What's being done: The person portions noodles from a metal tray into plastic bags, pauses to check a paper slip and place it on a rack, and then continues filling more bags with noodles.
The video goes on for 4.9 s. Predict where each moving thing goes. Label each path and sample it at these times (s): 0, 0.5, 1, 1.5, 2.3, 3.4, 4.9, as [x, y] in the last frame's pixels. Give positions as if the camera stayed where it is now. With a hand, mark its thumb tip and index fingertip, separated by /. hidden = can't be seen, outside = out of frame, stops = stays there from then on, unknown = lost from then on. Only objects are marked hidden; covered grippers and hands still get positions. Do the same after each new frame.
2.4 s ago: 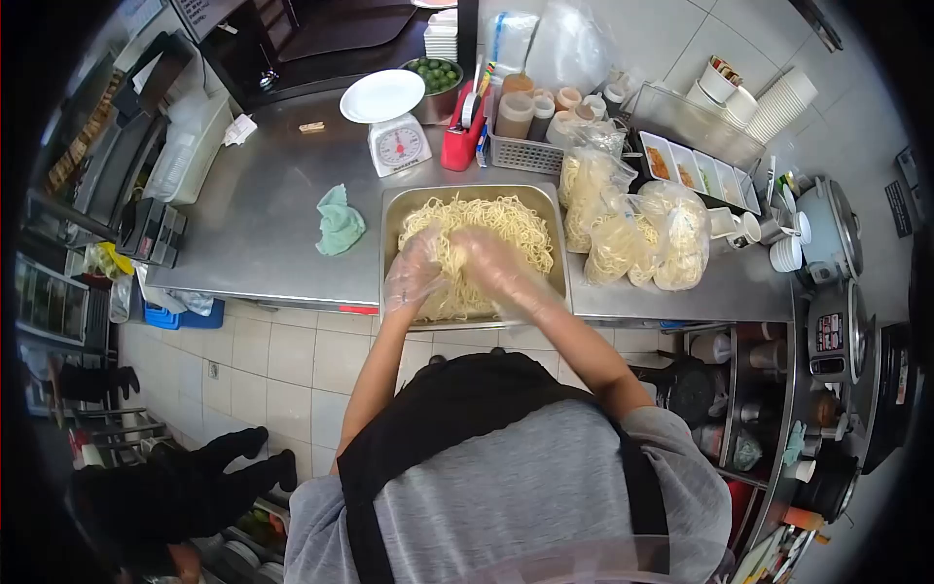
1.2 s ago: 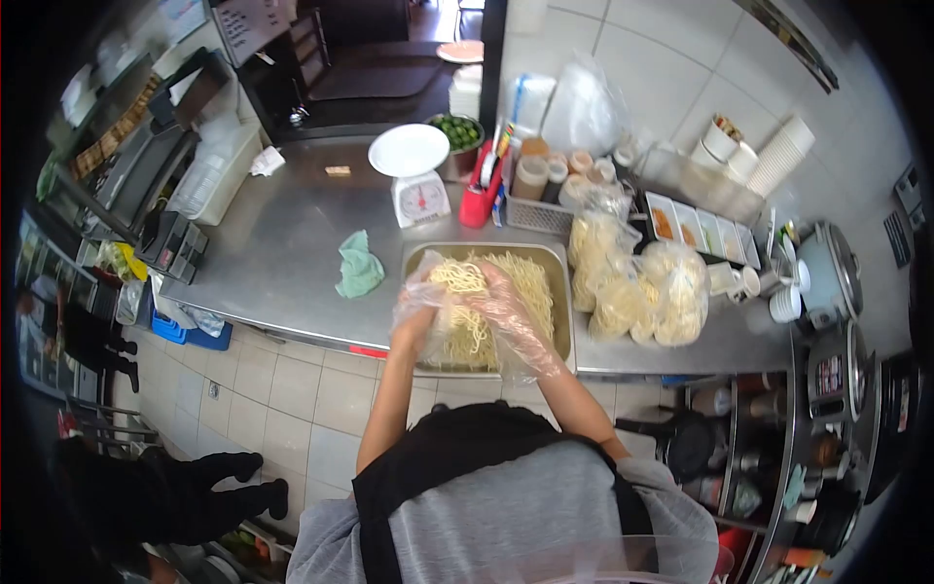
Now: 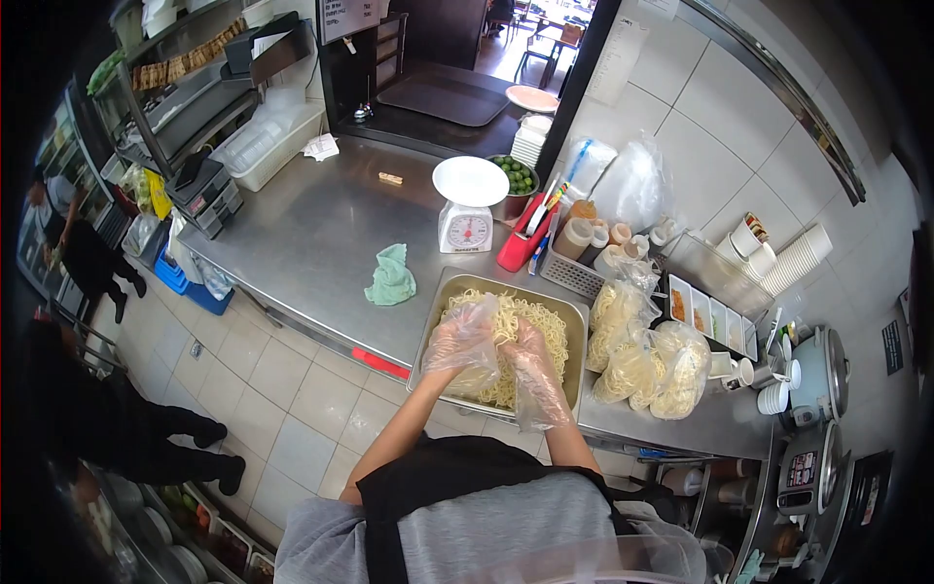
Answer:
right hand: [496, 346]/[496, 318] [495, 347]/[497, 322] [505, 343]/[506, 318] [496, 357]/[499, 329] [487, 339]/[488, 324] [504, 322]/[503, 306] [514, 354]/[517, 324]

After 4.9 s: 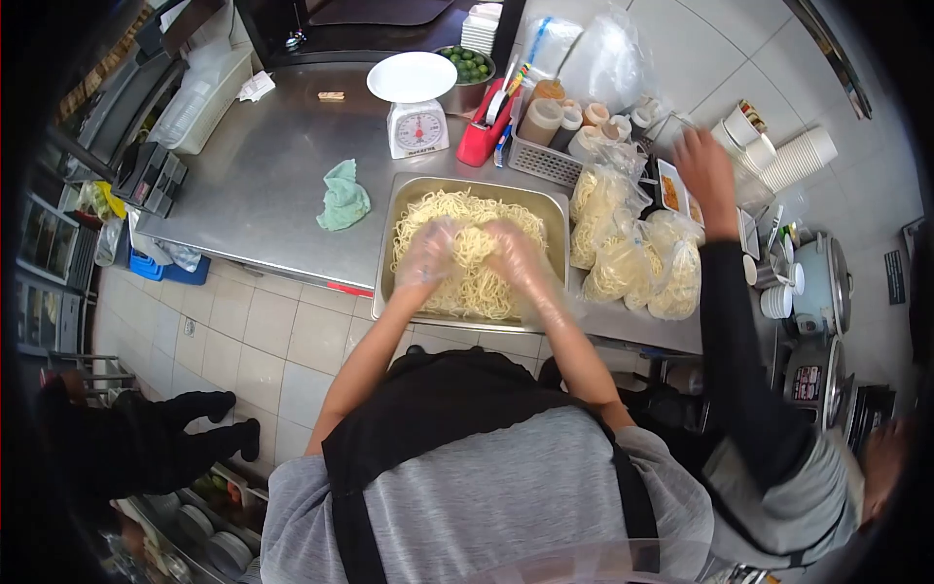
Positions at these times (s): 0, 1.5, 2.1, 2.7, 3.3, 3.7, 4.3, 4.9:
left hand: [448, 259]/[455, 224] [463, 268]/[450, 199] [434, 275]/[430, 221] [428, 243]/[427, 218] [432, 234]/[437, 214] [438, 229]/[436, 210] [431, 226]/[432, 222] [431, 230]/[427, 221]
right hand: [483, 259]/[482, 224] [488, 269]/[495, 202] [523, 293]/[505, 248] [478, 249]/[466, 202] [470, 235]/[467, 202] [457, 229]/[462, 214] [465, 232]/[470, 195] [452, 226]/[453, 208]

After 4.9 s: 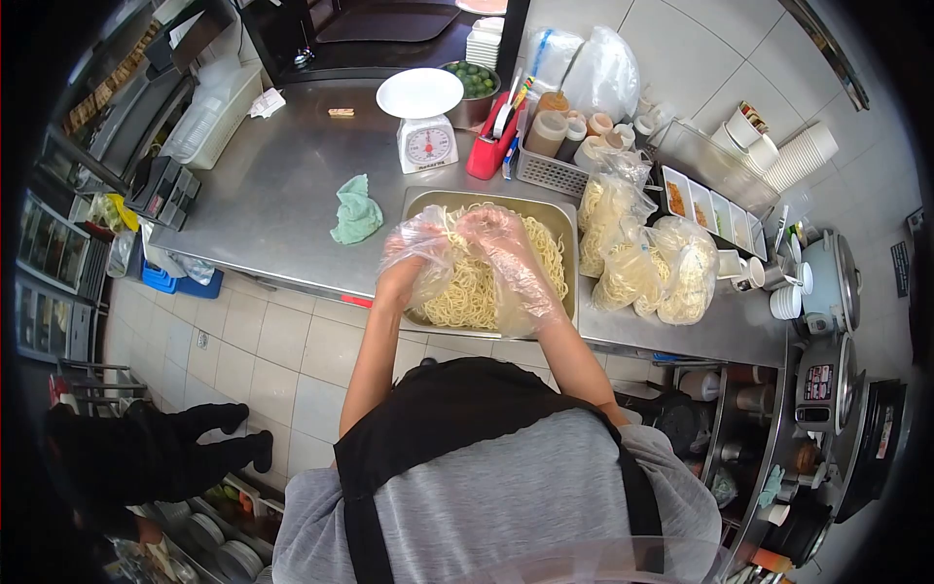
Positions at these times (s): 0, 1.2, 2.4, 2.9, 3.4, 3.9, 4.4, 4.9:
pile of loose yellow noodles: [470, 270] [467, 270] [472, 276] [466, 276] [467, 269] [484, 265] [496, 259] [483, 269]
left hand: [442, 241]/[439, 233] [421, 233]/[419, 224] [426, 238]/[421, 226] [434, 241]/[429, 229] [419, 237]/[419, 223] [466, 272]/[464, 238] [458, 247]/[454, 221] [462, 270]/[455, 262]
right hand: [463, 237]/[463, 220] [466, 229]/[465, 217] [448, 237]/[446, 220] [454, 228]/[453, 221] [456, 225]/[457, 212] [492, 268]/[492, 221] [508, 209]/[516, 194] [500, 268]/[503, 235]

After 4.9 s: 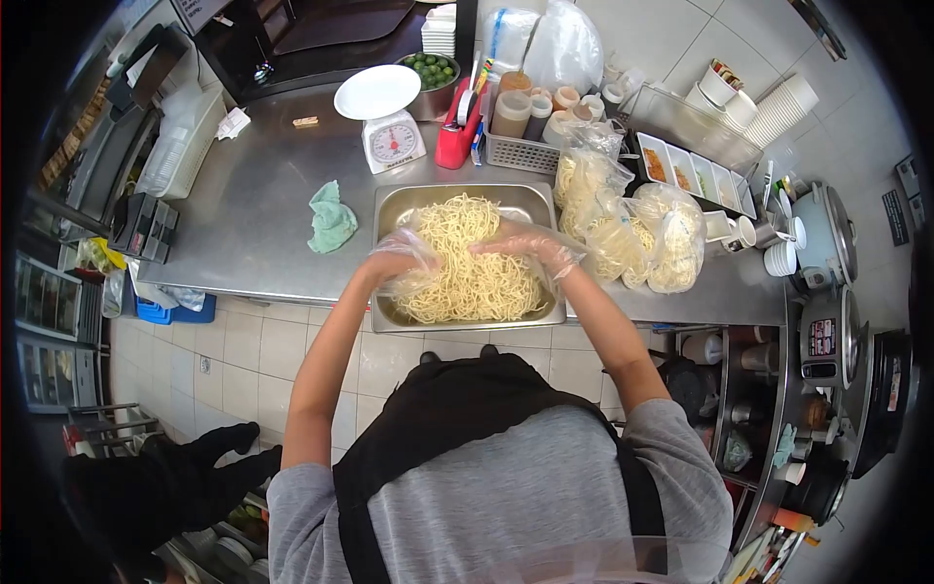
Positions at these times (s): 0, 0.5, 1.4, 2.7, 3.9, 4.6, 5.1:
pile of loose yellow noodles: [461, 260] [467, 240] [460, 258] [458, 253] [451, 260] [462, 259] [462, 256]
left hand: [439, 265]/[431, 256] [454, 271]/[435, 209] [417, 284]/[411, 233] [440, 234]/[432, 208] [439, 241]/[435, 231] [452, 242]/[449, 228] [434, 247]/[424, 229]
right hand: [477, 257]/[478, 223] [474, 261]/[476, 198] [513, 280]/[490, 229] [464, 228]/[453, 198] [452, 246]/[446, 217] [480, 249]/[481, 232] [489, 229]/[486, 215]

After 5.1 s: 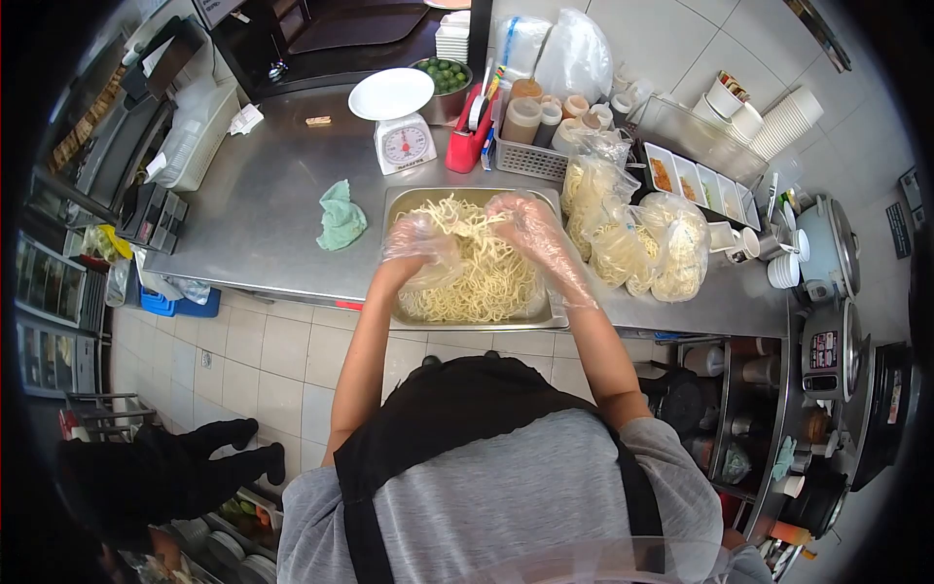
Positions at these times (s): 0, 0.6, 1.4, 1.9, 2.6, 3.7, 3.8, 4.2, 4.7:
white paper order slip: hidden hidden [110, 111] [110, 111] [110, 111] [143, 50] [210, 30] [328, 66] [324, 54]
left hand: [443, 247]/[433, 230] [456, 248]/[449, 243] [463, 228]/[462, 235] [458, 228]/[463, 229] [126, 386]/[147, 347] [101, 236]/[122, 221] [109, 222]/[130, 210] [132, 190]/[155, 184] [128, 197]/[148, 188]
right hand: [498, 230]/[495, 216] [451, 276]/[454, 233] [453, 265]/[453, 246] [586, 272]/[579, 265] [212, 226]/[209, 218] [146, 57]/[141, 55] [211, 37]/[208, 33] [324, 63]/[329, 63] [317, 64]/[330, 42]

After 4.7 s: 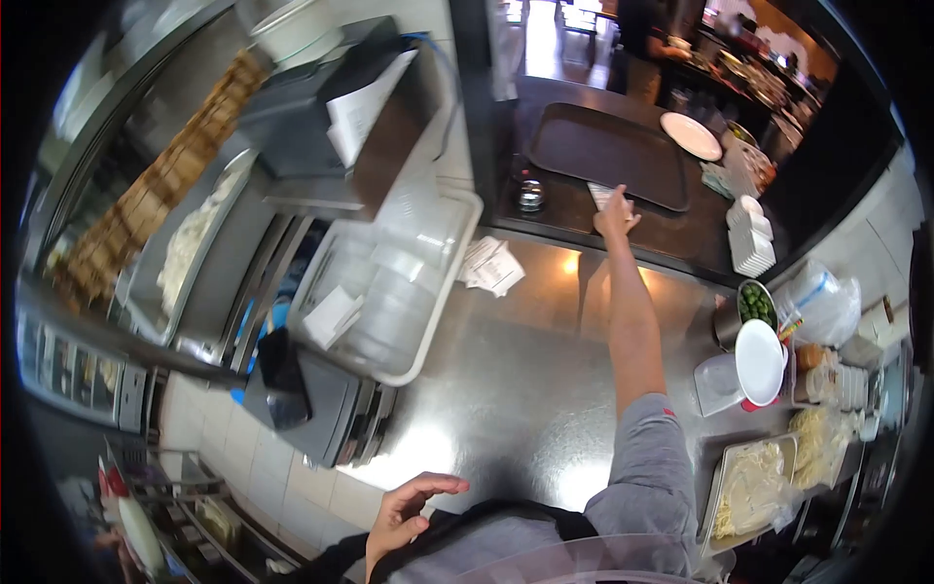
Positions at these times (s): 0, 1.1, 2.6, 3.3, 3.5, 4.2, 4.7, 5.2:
white paper order slip: hidden [494, 507] [721, 415] hidden hidden hidden hidden hidden
white paper order slip: hidden [470, 461] [682, 398] [644, 405] [646, 405] [611, 472] outside hidden
left hand: [425, 523]/[453, 484] [464, 498]/[472, 467] [707, 427]/[704, 405] [642, 427]/[645, 398] [641, 428]/[646, 397] [598, 486]/[609, 452] outside unknown
right hand: [605, 215]/[623, 187] [474, 498]/[477, 468] [736, 429]/[740, 421] unknown

